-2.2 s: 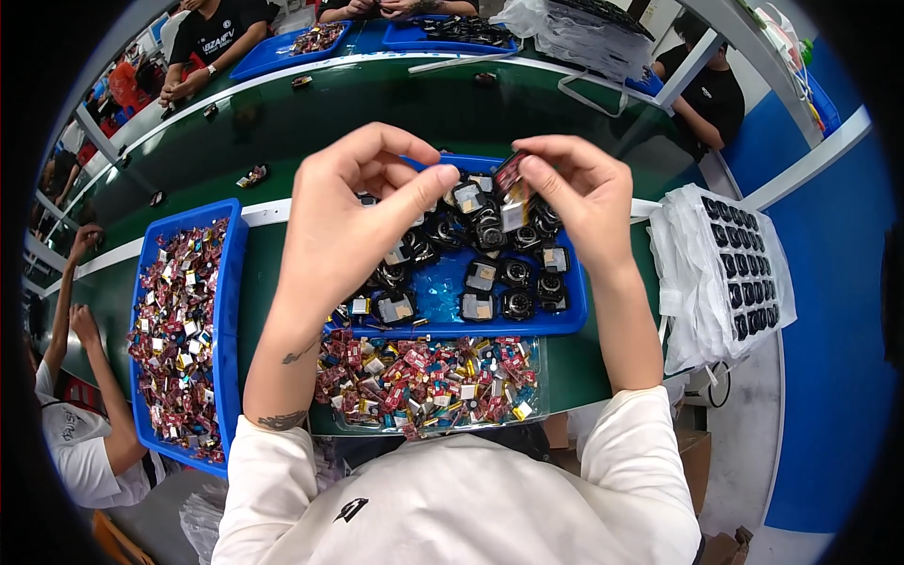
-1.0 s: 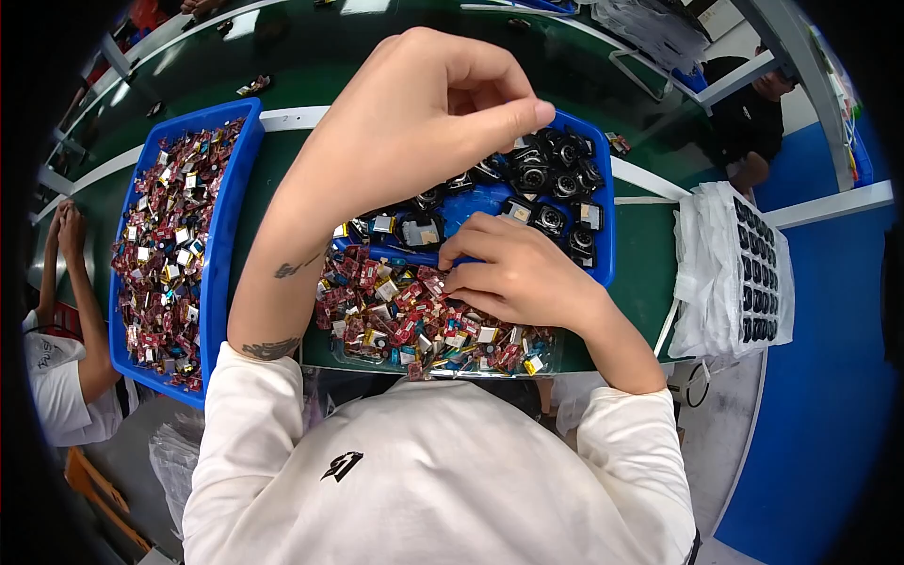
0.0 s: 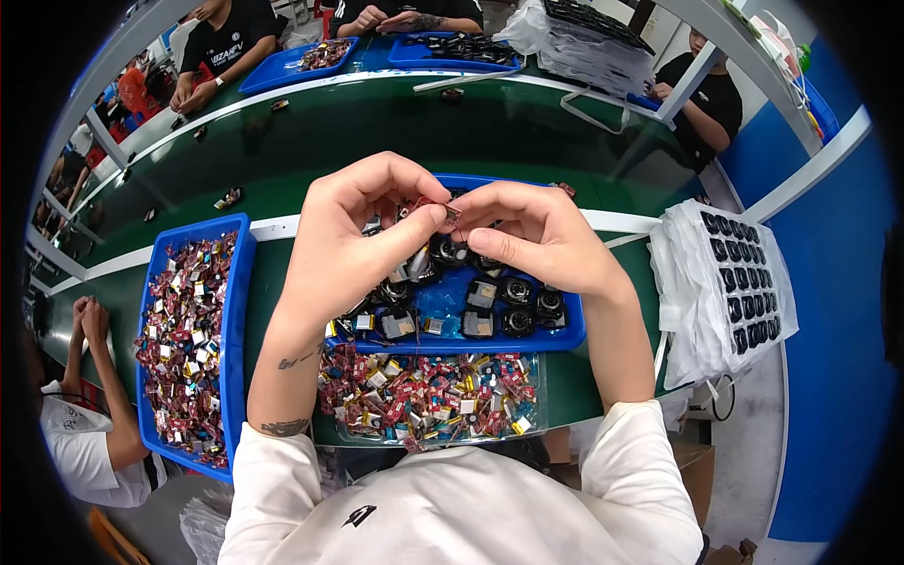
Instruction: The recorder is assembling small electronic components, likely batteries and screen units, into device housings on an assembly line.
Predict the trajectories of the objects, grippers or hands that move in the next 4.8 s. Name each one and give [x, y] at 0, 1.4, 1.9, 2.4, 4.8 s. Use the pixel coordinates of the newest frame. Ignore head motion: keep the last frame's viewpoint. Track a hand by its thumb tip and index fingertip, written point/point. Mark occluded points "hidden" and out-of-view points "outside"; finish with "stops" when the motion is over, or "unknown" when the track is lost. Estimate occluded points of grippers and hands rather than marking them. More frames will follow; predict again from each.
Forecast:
red circuit board with battery: [441, 212] [407, 219] [402, 219] [405, 222] [517, 164]
black device housing: [482, 292] [482, 292] [477, 302] [475, 285] [520, 159]
left hand: [438, 216]/[439, 202] [440, 227]/[435, 227] [441, 220]/[431, 222] [441, 225]/[430, 227] [409, 173]/[396, 176]
right hand: [475, 232]/[459, 217] [487, 230]/[487, 221] [491, 299]/[499, 277] [479, 300]/[473, 278] [534, 159]/[536, 144]

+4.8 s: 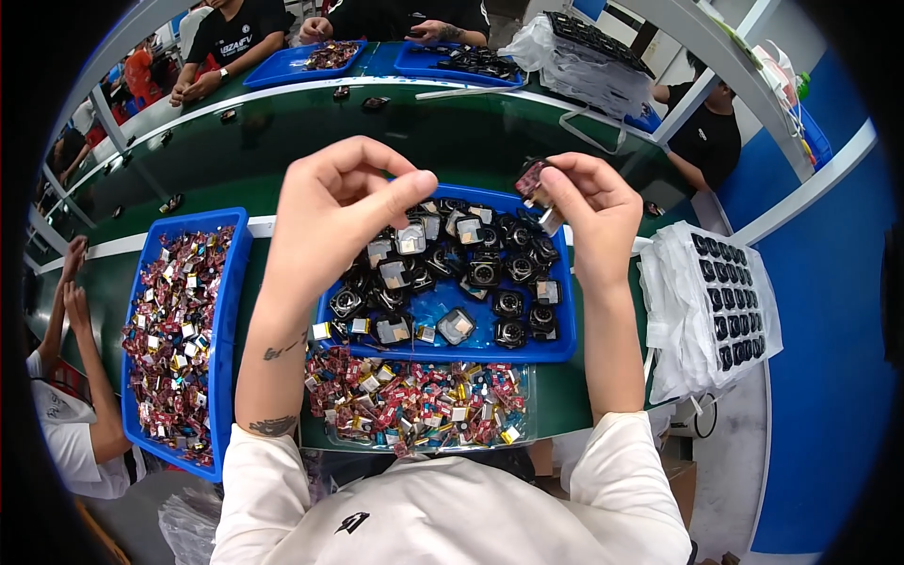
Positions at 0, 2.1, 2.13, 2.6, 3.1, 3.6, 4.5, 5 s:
red circuit board with battery: [531, 179] [507, 188] stops
black device housing: [534, 175] [511, 191] stops
right hand: [545, 175]/[547, 162] [830, 453]/[862, 422] [829, 456]/[860, 427] [813, 452]/[835, 424] outside/[796, 513] [428, 365]/[423, 351] [475, 222]/[478, 210] [481, 229]/[478, 219]

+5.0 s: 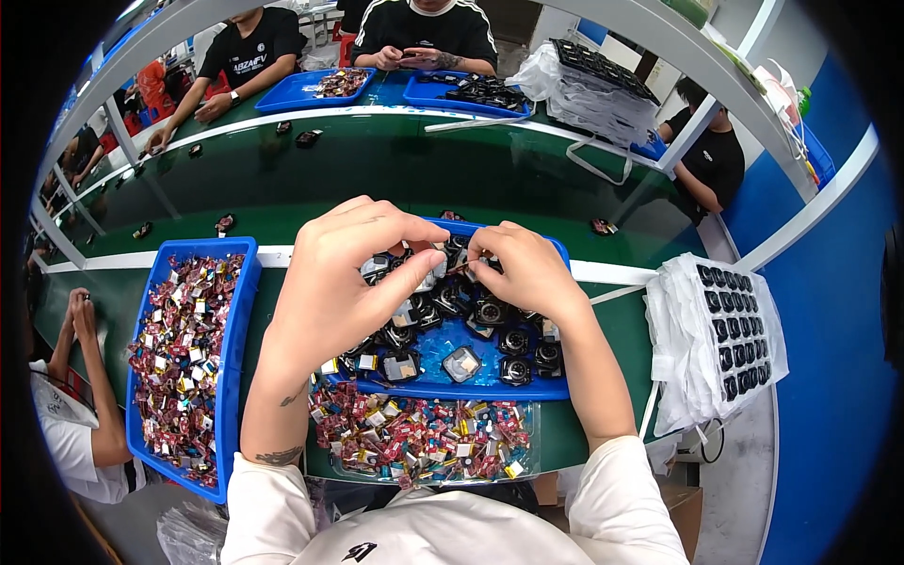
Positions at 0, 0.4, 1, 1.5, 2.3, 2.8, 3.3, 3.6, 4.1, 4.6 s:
red circuit board with battery: [455, 264] [458, 257] [457, 281] [467, 262] [421, 268] [423, 276] [418, 277] [413, 272] [413, 263] [411, 261]
black device housing: [460, 363] [460, 363] [460, 363] [460, 363] [460, 363] [460, 363] [460, 363] [451, 364] [459, 255] [458, 253]
left hand: [424, 257]/[433, 235] [437, 266]/[452, 225] [444, 290]/[460, 241] [456, 274]/[466, 245] [460, 280]/[454, 275] [465, 284]/[463, 283] [462, 286]/[453, 284] [458, 281]/[450, 282] [439, 258]/[438, 253] [436, 255]/[432, 248]
right hand: [481, 267]/[478, 257] [476, 263]/[478, 253] [480, 286]/[487, 277] [510, 267]/[510, 240] [501, 264]/[502, 238] [492, 281]/[501, 251] [477, 324]/[465, 307] [465, 352]/[468, 333] [464, 270]/[455, 231] [460, 265]/[452, 233]

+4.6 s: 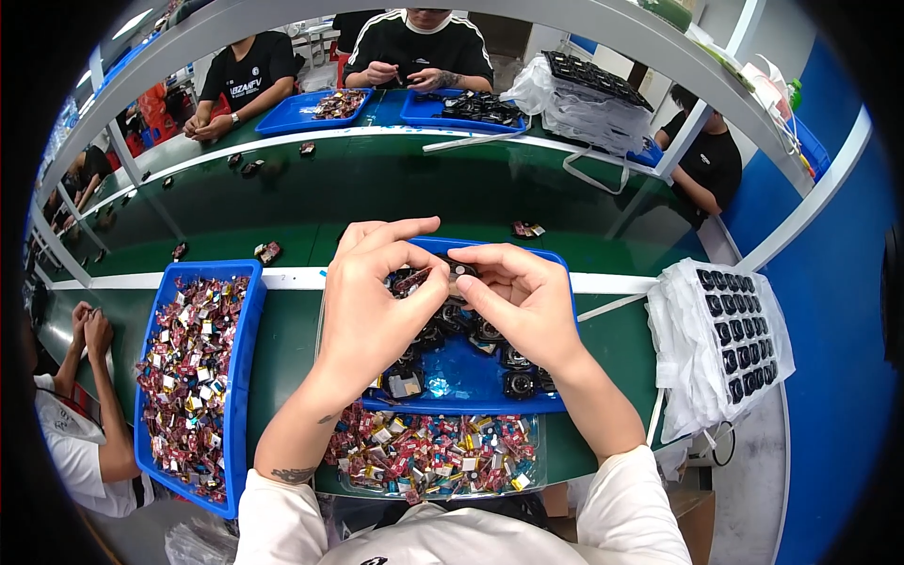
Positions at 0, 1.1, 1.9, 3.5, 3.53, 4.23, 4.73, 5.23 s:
red circuit board with battery: [414, 280] [463, 266] [463, 264] [425, 244] stops
black device housing: [459, 271] [490, 262] [474, 265] [426, 241] stops
left hand: [438, 273]/[435, 267] [429, 274]/[428, 272] [450, 269]/[433, 266] [418, 232]/[401, 253] [420, 232]/[401, 253] [444, 312]/[449, 291] [450, 317]/[458, 299] [439, 305]/[445, 295]
right hand: [462, 282]/[453, 252] [467, 258]/[457, 240] [474, 272]/[467, 250] [403, 405]/[392, 389] [393, 406]/[383, 390] [467, 306]/[457, 295] [485, 310]/[474, 310] [487, 293]/[477, 294]

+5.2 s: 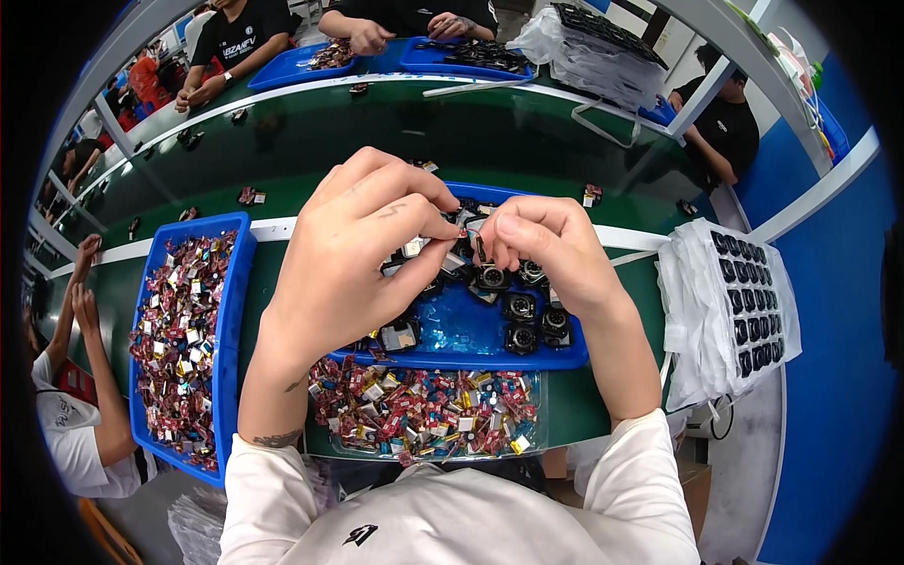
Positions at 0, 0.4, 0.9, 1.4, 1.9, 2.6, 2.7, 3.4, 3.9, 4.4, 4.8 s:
red circuit board with battery: [465, 233] [444, 235] [433, 261] [396, 234] [403, 232] [414, 213] [424, 217] [431, 223] [474, 207] [486, 212] [481, 210]
black device housing: hidden hidden hidden [488, 278] [494, 265] [483, 214] [479, 220] [475, 226] [488, 206] stops
left hand: [433, 246]/[439, 233] [439, 243]/[443, 230] [466, 287]/[455, 282] [437, 257]/[425, 254] [442, 247]/[427, 248] [447, 214]/[443, 210] [451, 218]/[446, 211] [455, 223]/[452, 216] [454, 220]/[451, 203] [474, 224]/[472, 216] [468, 224]/[456, 200]
right hand: [487, 233]/[477, 235] [481, 242]/[485, 230] [483, 298]/[486, 289] [498, 304]/[491, 277] [502, 282]/[504, 256] [480, 231]/[475, 192] [474, 242]/[466, 194] [478, 236]/[457, 201] [504, 205]/[493, 175] [505, 210]/[501, 183] [492, 216]/[493, 192]

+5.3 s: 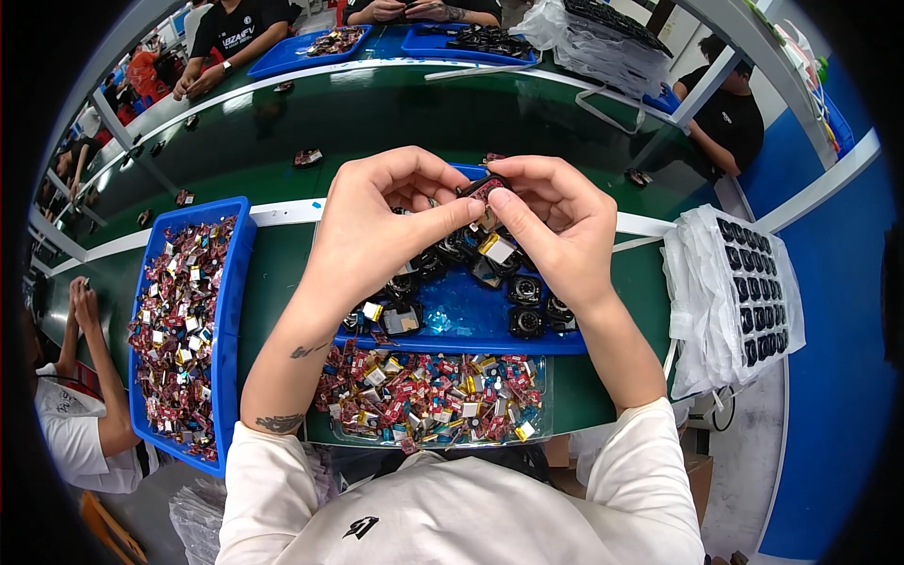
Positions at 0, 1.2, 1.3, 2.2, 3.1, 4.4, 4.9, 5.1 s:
red circuit board with battery: [483, 191] [476, 195] [476, 195] [472, 195] [492, 193] [565, 164] [509, 180] [509, 180]
black device housing: [482, 185] [487, 184] [487, 184] [472, 190] [492, 189] [562, 163] [504, 181] [504, 181]
left hand: [474, 209]/[462, 189] [470, 207]/[467, 176] [471, 206]/[467, 176] [460, 194]/[447, 192] [457, 203]/[456, 171] [402, 132]/[414, 116] [428, 148]/[433, 137] [435, 161]/[435, 156]
right hand: [496, 195]/[496, 168] [487, 197]/[488, 161] [487, 196]/[489, 161] [485, 201]/[486, 173] [526, 190]/[519, 186] [584, 174]/[587, 165] [402, 355]/[405, 339] [409, 334]/[409, 325]

